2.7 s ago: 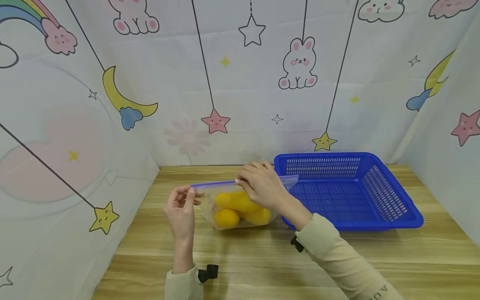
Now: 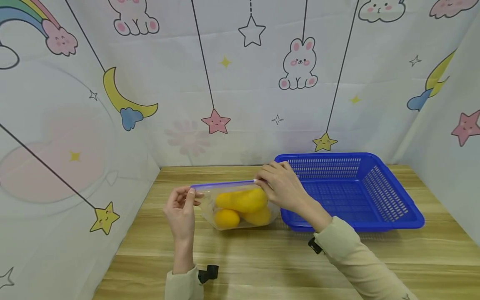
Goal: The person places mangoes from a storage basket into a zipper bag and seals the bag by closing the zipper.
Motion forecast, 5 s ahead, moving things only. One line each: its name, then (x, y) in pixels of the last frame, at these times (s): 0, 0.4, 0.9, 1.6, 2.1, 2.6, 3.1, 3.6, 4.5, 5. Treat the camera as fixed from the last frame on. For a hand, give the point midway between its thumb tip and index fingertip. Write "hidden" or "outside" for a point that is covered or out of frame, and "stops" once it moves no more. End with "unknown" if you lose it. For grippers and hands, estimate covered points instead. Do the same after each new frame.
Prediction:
right hand: (251, 180) (254, 181) (256, 181) (259, 180) (262, 180) (265, 181) (267, 180) (270, 180) (275, 179) (277, 179)

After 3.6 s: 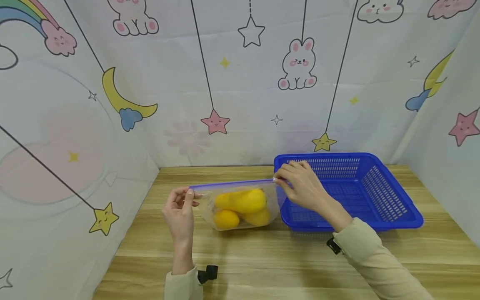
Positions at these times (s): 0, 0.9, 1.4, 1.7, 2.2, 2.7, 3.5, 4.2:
right hand: (270, 180) (274, 180) (277, 179) (279, 179) (281, 179) (283, 179) (281, 178) (251, 180)

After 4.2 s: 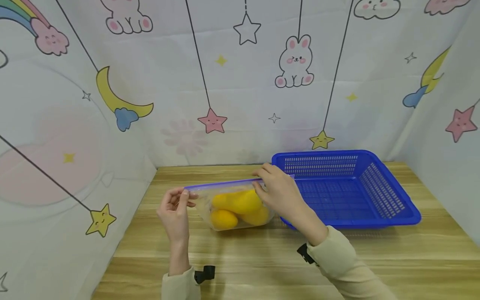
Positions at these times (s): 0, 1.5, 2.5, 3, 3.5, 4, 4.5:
clear zipper bag of mangoes: (237, 206) (238, 208) (238, 211) (238, 213) (237, 216) (234, 217) (229, 218)
left hand: (185, 189) (182, 190) (205, 187) (214, 192) (213, 197) (208, 201) (204, 205)
right hand: (249, 179) (233, 189) (236, 201) (238, 206) (236, 208) (232, 205) (229, 200)

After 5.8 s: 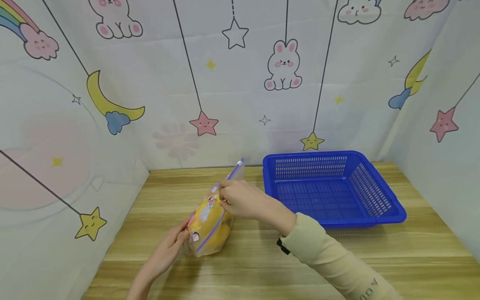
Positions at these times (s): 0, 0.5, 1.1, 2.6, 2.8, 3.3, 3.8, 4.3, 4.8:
clear zipper bag of mangoes: (211, 221) (209, 220) (209, 220) (212, 218) (214, 218) (217, 214) (219, 212) stops
left hand: (188, 222) (186, 227) (190, 234) (218, 244) (222, 243) (225, 235) (223, 228) (222, 218) (226, 217)
right hand: (220, 203) (219, 199) (218, 195) (209, 189) (208, 189) (205, 191) (205, 191) (204, 189) (203, 187)

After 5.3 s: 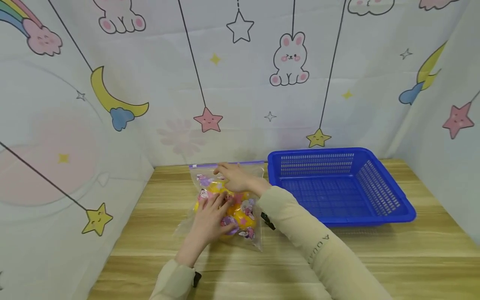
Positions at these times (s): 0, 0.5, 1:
right hand: (216, 177) (236, 167) unknown

